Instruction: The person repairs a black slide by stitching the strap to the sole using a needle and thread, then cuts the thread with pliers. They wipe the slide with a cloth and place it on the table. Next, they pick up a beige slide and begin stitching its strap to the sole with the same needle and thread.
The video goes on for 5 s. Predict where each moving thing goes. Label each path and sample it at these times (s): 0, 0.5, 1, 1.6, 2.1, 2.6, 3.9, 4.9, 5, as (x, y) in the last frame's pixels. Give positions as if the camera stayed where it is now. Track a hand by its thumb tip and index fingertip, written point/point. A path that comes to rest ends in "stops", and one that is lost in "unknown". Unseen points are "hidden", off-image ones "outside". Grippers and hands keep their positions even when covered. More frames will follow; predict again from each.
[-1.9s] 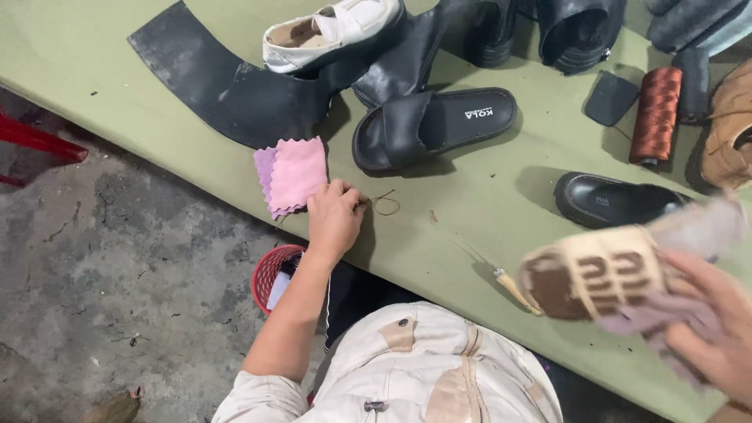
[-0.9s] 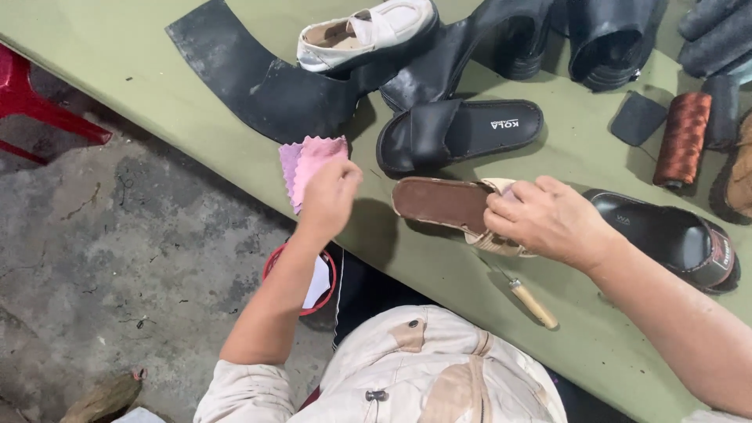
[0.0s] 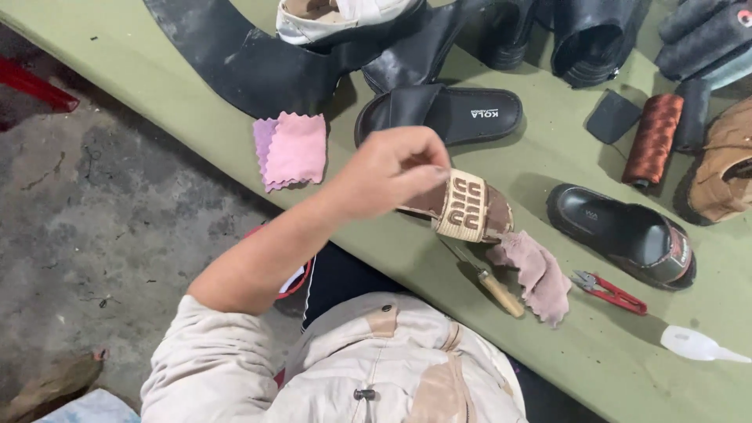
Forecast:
beige and brown slide sandal: (458, 206) (458, 206) (458, 206) (452, 206) (458, 218) (456, 221) (461, 221) stops
wooden-handled stitching awl: (498, 291) (498, 291) (498, 291) (504, 300) (454, 252) (455, 257) (456, 270) (464, 283) (470, 279)
piece of brown thread: (442, 190) (516, 213) hidden hidden hidden hidden hidden hidden hidden
left hand: (441, 169)/(445, 172) (507, 194)/(505, 196) (408, 169)/(415, 166) (418, 196)/(398, 167) (423, 226)/(400, 203) (429, 222)/(396, 209) (421, 226)/(406, 220) (426, 244)/(407, 233) (425, 245)/(409, 240)

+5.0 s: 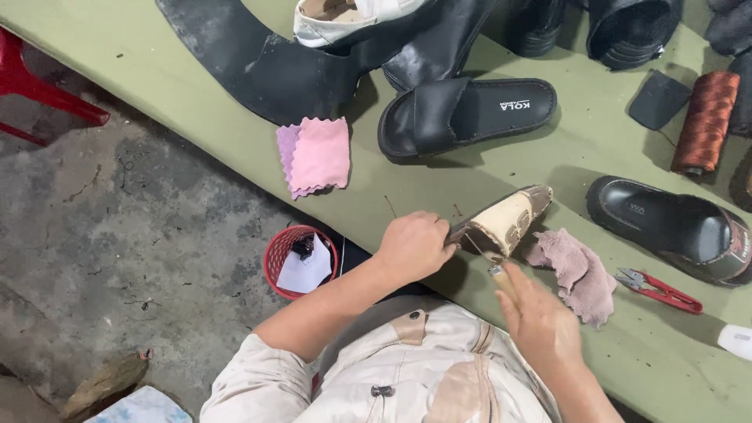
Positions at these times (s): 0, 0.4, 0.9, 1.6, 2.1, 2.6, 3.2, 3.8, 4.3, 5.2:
wooden-handled stitching awl: (502, 280) (509, 294) (504, 297) (499, 293) (502, 289) (500, 283) (496, 270) (494, 268) (494, 271) (480, 271)
left hand: (453, 245)/(436, 240) (435, 253)/(442, 256) (436, 253)/(441, 252) (461, 259)/(438, 251) (457, 240)/(435, 240) (454, 235)/(427, 238) (455, 225)/(427, 235) (457, 233)/(432, 235) (452, 242)/(435, 236) (447, 240)/(428, 235)
right hand: (500, 295)/(508, 266) (504, 303)/(515, 279) (507, 294)/(480, 294) (504, 291)/(479, 293) (506, 302)/(499, 283) (497, 290)/(499, 271) (489, 279)/(496, 261) (484, 277)/(494, 257) (492, 281)/(490, 271) (490, 265)/(465, 271)

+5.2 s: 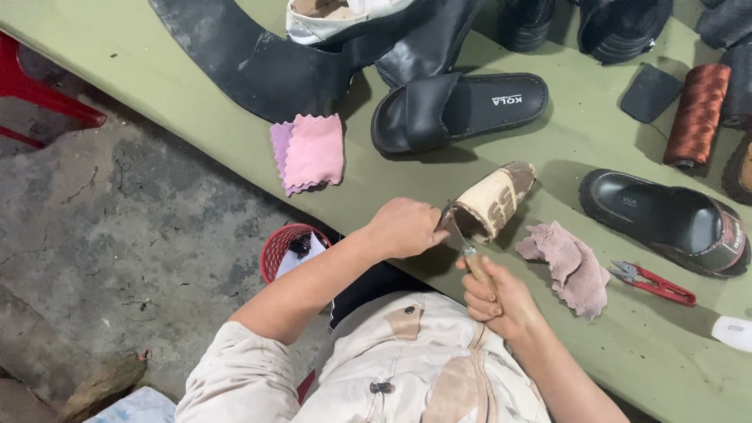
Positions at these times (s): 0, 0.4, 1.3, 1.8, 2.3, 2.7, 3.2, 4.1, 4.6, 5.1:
beige and brown slide sandal: (479, 207) (480, 215) (454, 191) (453, 192) (449, 210) (451, 224) (451, 214) (467, 223) (459, 224) (467, 237)
wooden-handled stitching awl: (475, 263) (488, 261) (495, 278) (490, 277) (525, 263) (515, 261) (519, 261) (478, 254) stops
left hand: (442, 234)/(423, 230) (440, 258)/(431, 217) (416, 189)/(423, 196) (420, 191)/(416, 184) (407, 217)/(418, 195) (474, 205)/(450, 185) (463, 191)/(464, 161) (414, 193)/(417, 183) (399, 194)/(398, 181) (413, 201)/(426, 202)
right hand: (485, 258)/(460, 265) (482, 273)/(492, 255) (494, 286)/(489, 278) (480, 284)/(486, 268) (525, 272)/(514, 263) (519, 270)/(517, 248) (525, 273)/(521, 248) (478, 269)/(475, 234) (453, 255)/(441, 224) (451, 260)/(471, 225)

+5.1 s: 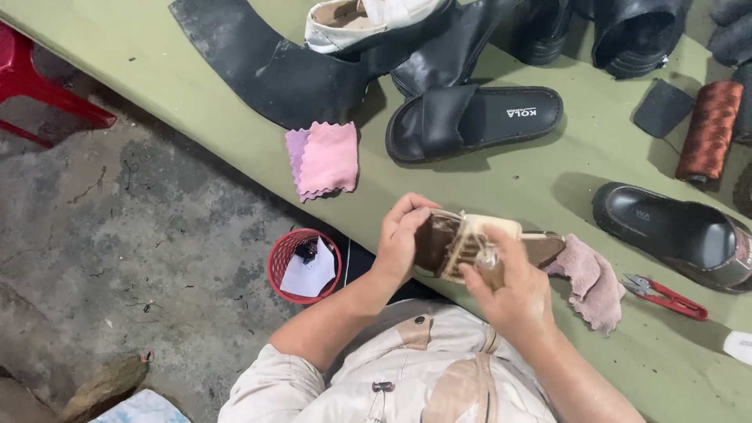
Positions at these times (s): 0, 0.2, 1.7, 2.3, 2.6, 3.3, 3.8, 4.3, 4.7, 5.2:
beige and brown slide sandal: (482, 248) (512, 259) (536, 258) stops
wooden-handled stitching awl: (489, 263) (486, 266) (530, 280) (531, 275) (529, 272) (519, 264) (514, 266) (513, 264) (511, 264) (499, 260)
left hand: (429, 212)/(441, 212) (460, 230)/(457, 235) (476, 253)/(475, 248) (479, 255)/(478, 242) (479, 244)/(475, 238) (483, 241)/(470, 244) (493, 231)/(489, 231) (492, 237)/(495, 232) (484, 229)/(479, 234) (485, 237)/(485, 240)
right hand: (465, 270)/(486, 236) (469, 270)/(478, 238) (506, 267)/(511, 267) (507, 263)/(512, 261) (504, 260)/(509, 259) (504, 253)/(504, 251) (496, 257)/(499, 254) (497, 254)/(500, 252) (496, 253)/(499, 250) (487, 254)/(488, 250)

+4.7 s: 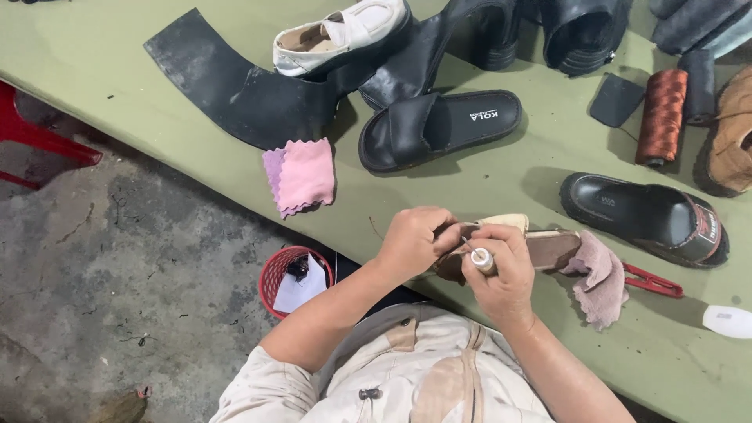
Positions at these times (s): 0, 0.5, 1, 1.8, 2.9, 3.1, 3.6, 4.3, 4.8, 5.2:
beige and brown slide sandal: (508, 244) (508, 247) (505, 251) (494, 242) (488, 235) (488, 233) (489, 224) stops
wooden-handled stitching awl: (482, 258) (470, 256) (472, 240) (494, 207) (463, 237) (458, 237) (459, 244) (474, 256) (478, 282) (476, 263)
left hand: (456, 228)/(452, 233) (455, 235)/(456, 238) (443, 240)/(459, 235) (448, 219)/(454, 212) (438, 211)/(435, 205) (437, 211)/(436, 205) (436, 213)/(436, 208) (442, 220)/(430, 224) (447, 236)/(432, 234) (442, 235)/(431, 234)
right hand: (467, 250)/(470, 246) (460, 251)/(460, 247) (462, 242)/(459, 232) (474, 211)/(479, 207) (473, 260)/(464, 240) (465, 260)/(458, 238) (463, 247)/(455, 232) (470, 263)/(477, 241) (478, 265)/(458, 279) (467, 270)/(477, 252)

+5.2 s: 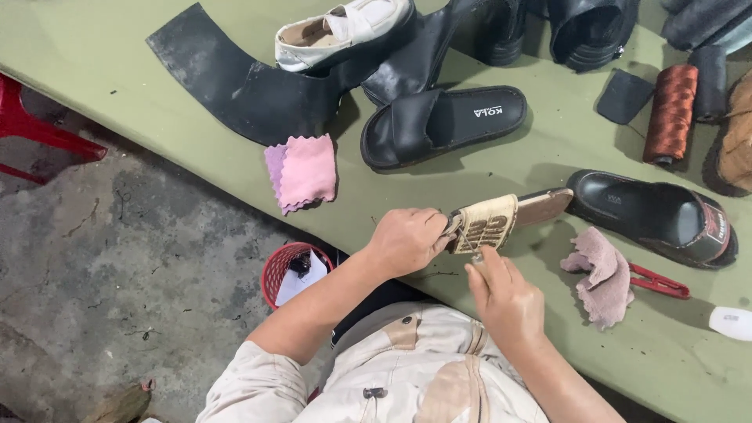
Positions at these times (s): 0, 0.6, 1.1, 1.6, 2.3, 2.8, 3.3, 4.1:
beige and brown slide sandal: (498, 220) (487, 210) (480, 205) (478, 201) (483, 201) (480, 202) (497, 215) (472, 208)
wooden-handled stitching awl: (479, 261) (468, 248) (465, 261) (460, 243) (460, 247) (458, 241) (469, 248) (434, 229)
left hand: (445, 233)/(434, 232) (437, 227)/(426, 224) (434, 223)/(420, 221) (436, 222)/(421, 223) (437, 226)/(422, 227) (436, 227)/(422, 228) (444, 225)/(431, 230) (418, 197)/(422, 200)
right hand: (469, 268)/(480, 250) (461, 259)/(469, 239) (465, 245)/(444, 254) (453, 250)/(465, 232) (459, 251)/(456, 252) (451, 251)/(465, 233) (474, 256)/(468, 270) (544, 258)/(561, 230)

